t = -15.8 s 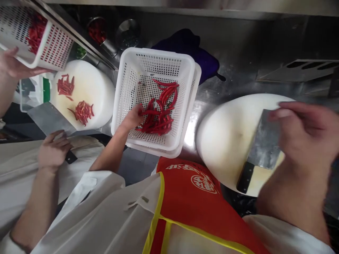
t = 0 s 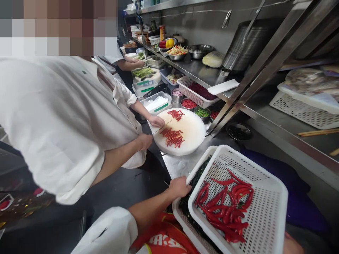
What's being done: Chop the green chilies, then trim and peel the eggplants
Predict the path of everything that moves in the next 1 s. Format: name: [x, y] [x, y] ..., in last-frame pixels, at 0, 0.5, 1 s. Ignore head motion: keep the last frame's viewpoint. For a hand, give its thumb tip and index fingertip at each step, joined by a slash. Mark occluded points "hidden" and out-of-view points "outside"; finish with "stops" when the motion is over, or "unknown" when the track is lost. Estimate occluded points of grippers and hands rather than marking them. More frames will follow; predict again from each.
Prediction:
stacked white plastic baskets of chilies: [235, 202] [225, 224] outside
left hand: [190, 186]/[187, 182] [183, 197]/[181, 197] outside

